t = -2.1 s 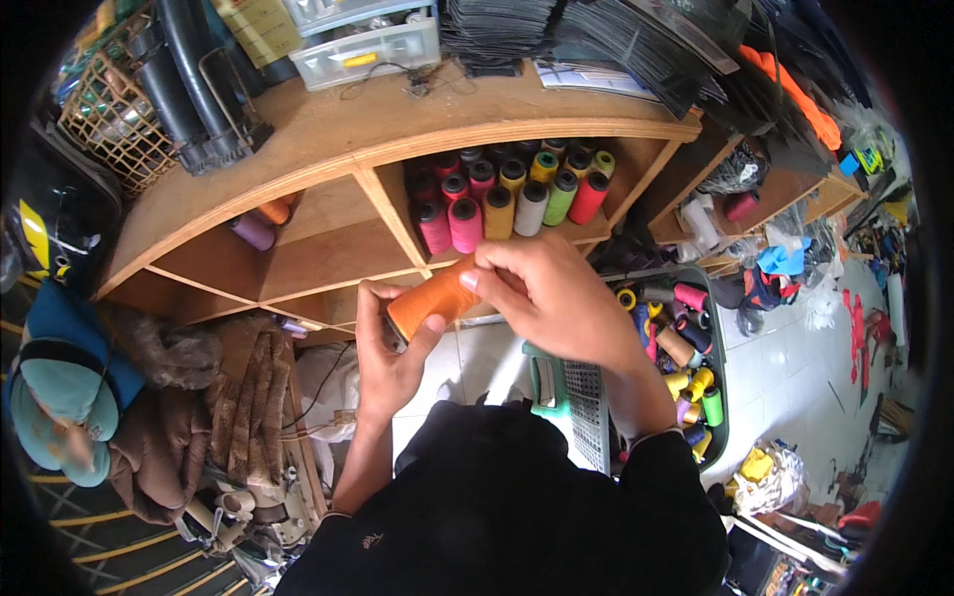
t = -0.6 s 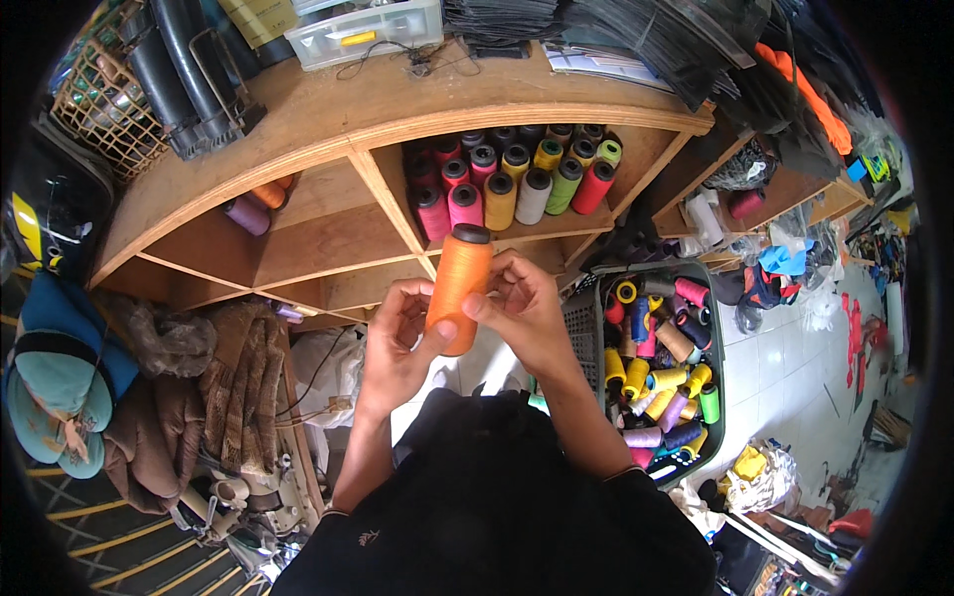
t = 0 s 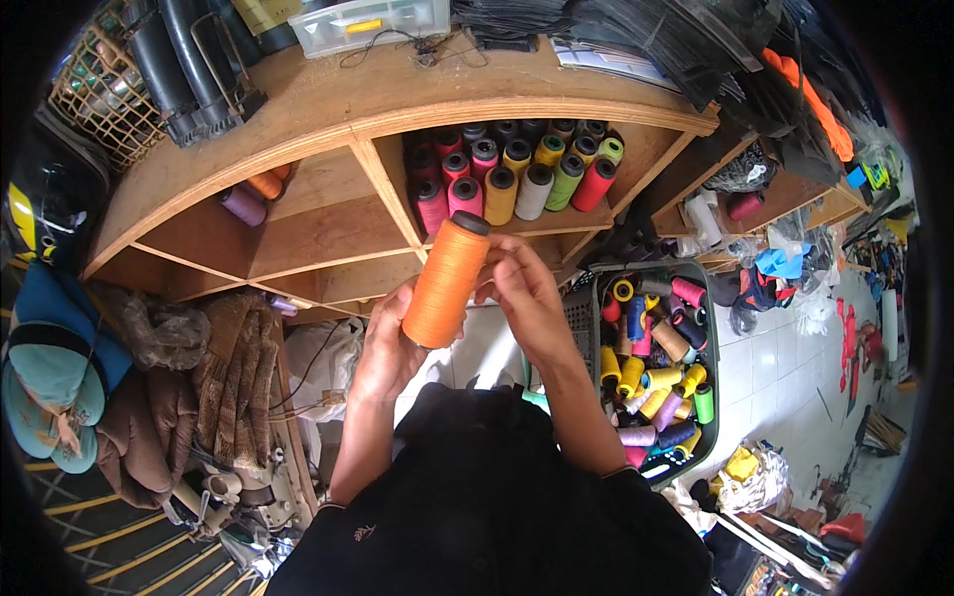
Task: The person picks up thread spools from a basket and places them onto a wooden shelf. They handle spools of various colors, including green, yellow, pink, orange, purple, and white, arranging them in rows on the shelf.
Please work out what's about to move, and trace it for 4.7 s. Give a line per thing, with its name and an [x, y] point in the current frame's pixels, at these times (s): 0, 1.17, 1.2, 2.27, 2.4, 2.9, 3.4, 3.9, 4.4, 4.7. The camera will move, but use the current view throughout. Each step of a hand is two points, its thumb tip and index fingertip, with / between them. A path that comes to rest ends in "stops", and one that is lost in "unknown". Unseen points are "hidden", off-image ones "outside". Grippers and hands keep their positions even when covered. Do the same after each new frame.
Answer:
orange thread spool: [446, 280] [303, 245] [301, 238] [268, 195] [268, 196] [272, 195] [258, 201] stops
left hand: [398, 284]/[447, 285] [312, 273]/[297, 248] [306, 268]/[293, 245] [261, 235]/[256, 225] [250, 266]/[249, 259] [149, 502]/[123, 491] [164, 487]/[149, 463] [375, 378]/[368, 356] [396, 414]/[393, 411] [396, 422]/[395, 421]
right hand: [487, 269]/[479, 244] [311, 262]/[317, 231] [307, 255]/[315, 225] [279, 213]/[290, 181] [277, 217]/[291, 185] [280, 221]/[292, 186] [319, 292]/[325, 283] [496, 378]/[507, 370] [567, 395]/[587, 397] [597, 362]/[601, 357]

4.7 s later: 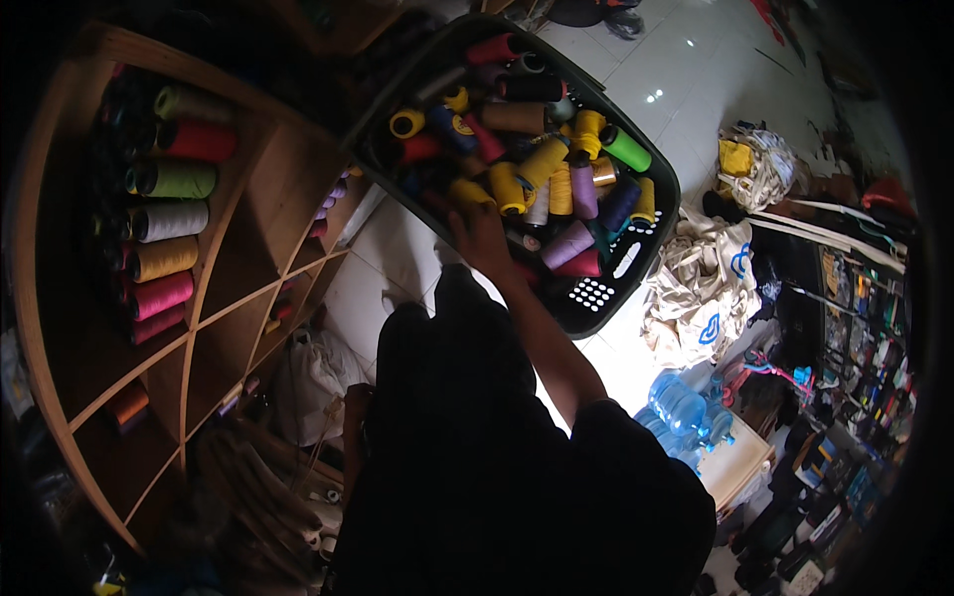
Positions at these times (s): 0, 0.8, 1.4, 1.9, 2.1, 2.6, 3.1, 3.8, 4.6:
light purple thread spool: hidden hidden [453, 223] [376, 247] [345, 263] [268, 340] [266, 364] [243, 396] [214, 417]
left hand: [374, 392]/[375, 391] [369, 388]/[371, 390] [424, 258]/[414, 229] [394, 259]/[365, 239] [360, 270]/[330, 260] [270, 345]/[255, 322] [276, 374]/[250, 357] [254, 416]/[233, 397] [221, 429]/[207, 412]
right hand: [451, 215]/[457, 201] [420, 173]/[419, 169] [501, 232]/[500, 214] [422, 260]/[420, 236] [382, 260]/[387, 257] [458, 153]/[474, 157] [299, 389]/[262, 322] [264, 413]/[241, 382] [242, 434]/[218, 402]

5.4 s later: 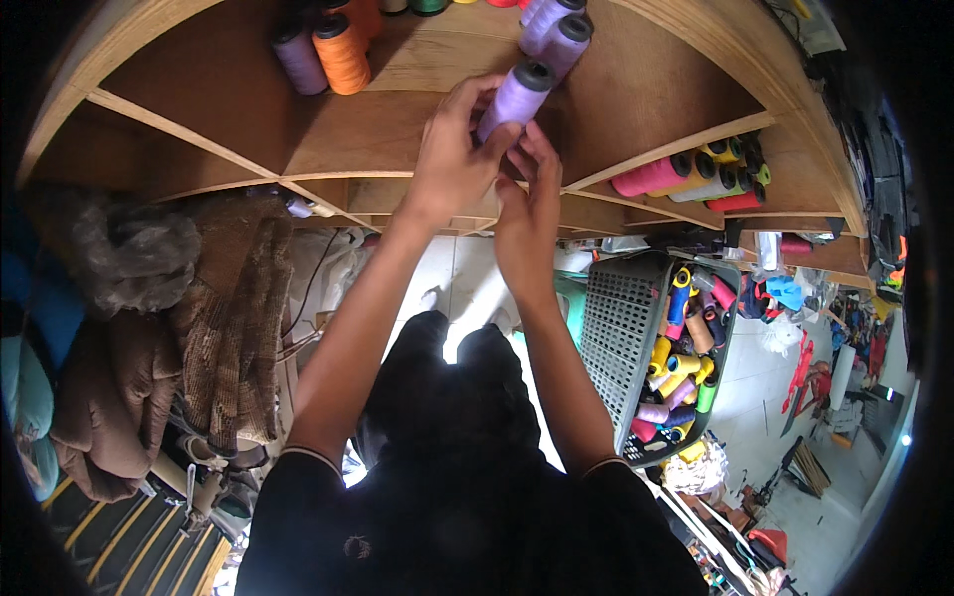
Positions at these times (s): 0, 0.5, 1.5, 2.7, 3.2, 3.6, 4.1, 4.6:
light purple thread spool: [514, 104] [480, 6] [400, 3] [396, 4] [466, 10] hidden hidden hidden
left hand: [510, 126]/[504, 86] [485, 21]/outside [443, 29]/[409, 7] [439, 39]/[401, 17] [488, 25]/outside [495, 13]/outside [496, 11]/outside [544, 263]/[581, 286]
right hand: [503, 180]/[529, 128] [463, 24]/[475, 13] [400, 19]/[401, 6] [406, 12]/outside outside outside outside [550, 330]/[548, 278]

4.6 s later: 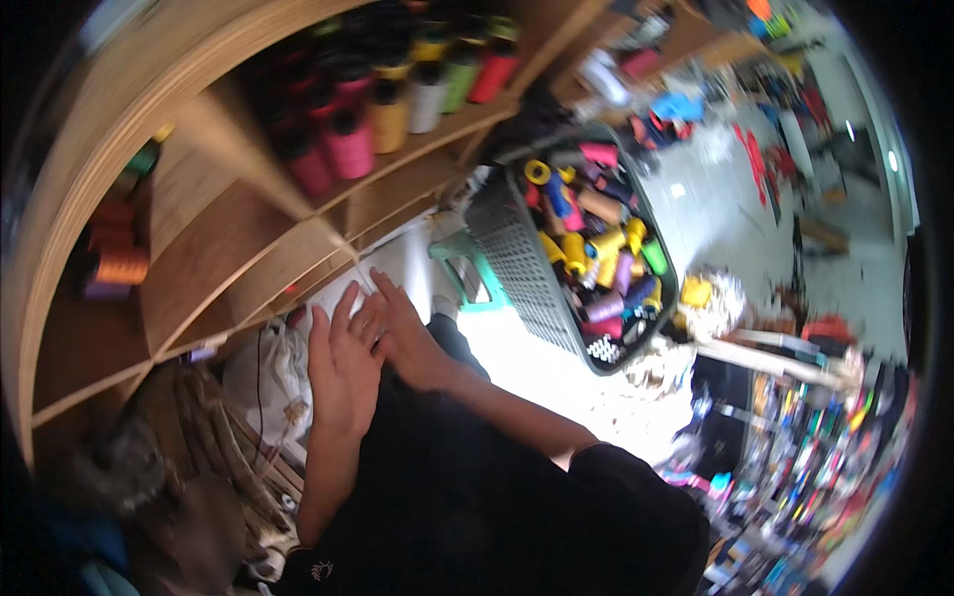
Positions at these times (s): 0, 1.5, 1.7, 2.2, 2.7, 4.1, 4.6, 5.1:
blue thread spool: [556, 195] [591, 247] [622, 280] stops
left hand: [301, 310]/[375, 287] [376, 425]/[379, 435] [370, 423]/[370, 429] [371, 413]/[369, 416] [398, 430]/[396, 435] [383, 456]/[386, 458] [377, 447]/[374, 448] [378, 439]/[371, 438]
right hand: [382, 339]/[368, 288] [597, 255]/[612, 249] [627, 270]/[643, 265] [499, 235]/[494, 235] [491, 236]/[489, 231] [486, 234]/[484, 230] [488, 233]/[482, 227] [495, 237]/[495, 244]

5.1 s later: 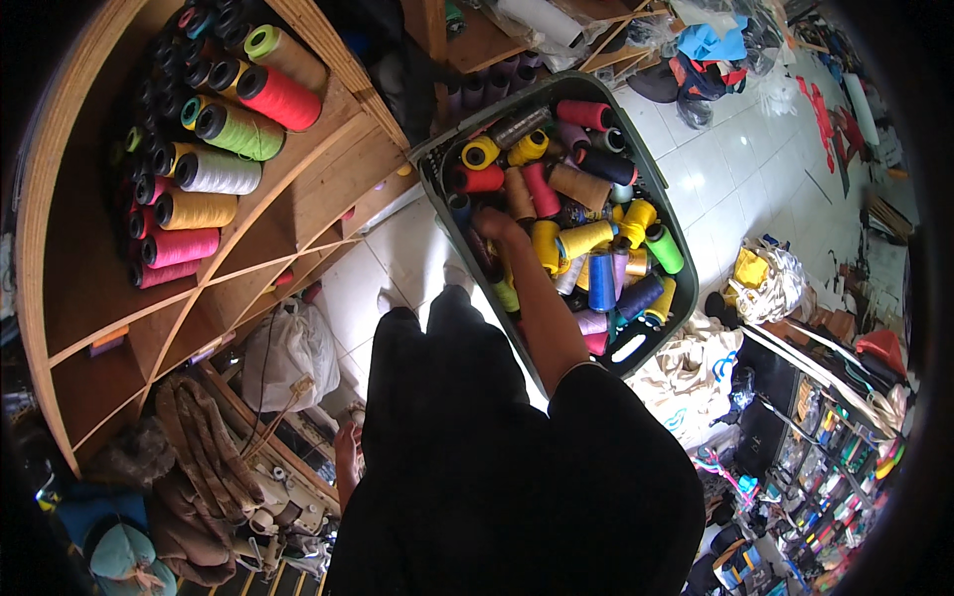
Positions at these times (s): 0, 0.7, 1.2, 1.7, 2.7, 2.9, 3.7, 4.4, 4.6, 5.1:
white thread spool: hidden [531, 225] [329, 286] [240, 380] [180, 391] [167, 399] [164, 375] [135, 366] [124, 376] [99, 384]
left hand: [351, 425]/[352, 420] [334, 371]/[334, 372] [366, 306]/[344, 252] [285, 381]/[253, 343] [175, 424]/[185, 352] [161, 433]/[176, 358] [158, 407]/[167, 345] [128, 389]/[142, 348] [111, 401]/[128, 351] [85, 403]/[100, 361]
right hand: [471, 220]/[477, 226] [552, 233]/[553, 225] [394, 319]/[407, 263] [214, 380]/[213, 357] [198, 441]/[176, 425] [192, 421]/[175, 406] [211, 489]/[201, 490] [248, 499]/[246, 490] [244, 479]/[247, 472] [259, 419]/[272, 417]

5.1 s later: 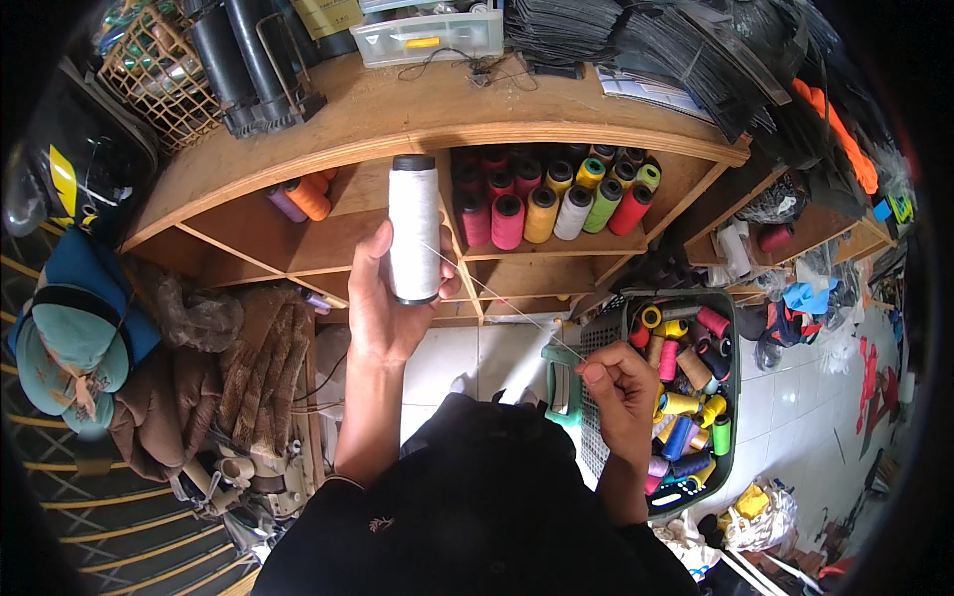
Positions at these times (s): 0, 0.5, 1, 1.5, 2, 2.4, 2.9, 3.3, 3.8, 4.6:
white thread spool: [414, 229] [434, 233] [437, 249] [437, 263] [445, 279] [438, 273] [447, 287] [443, 294] [470, 295] [519, 289]
left hand: [377, 221]/[432, 219] [396, 214]/[448, 214] [400, 229]/[461, 232] [400, 244]/[457, 250] [404, 240]/[468, 258] [439, 242]/[442, 234] [402, 244]/[469, 246] [403, 253]/[457, 262] [410, 264]/[460, 254] [489, 325]/[475, 313]
right hand: [586, 369]/[583, 376] [573, 372]/[570, 377] [547, 358]/[549, 369] [522, 356]/[524, 363] [511, 346]/[515, 352] [515, 353]/[522, 356] [511, 322]/[515, 326] [485, 334]/[492, 334] [511, 317]/[517, 314] [533, 303]/[532, 275]

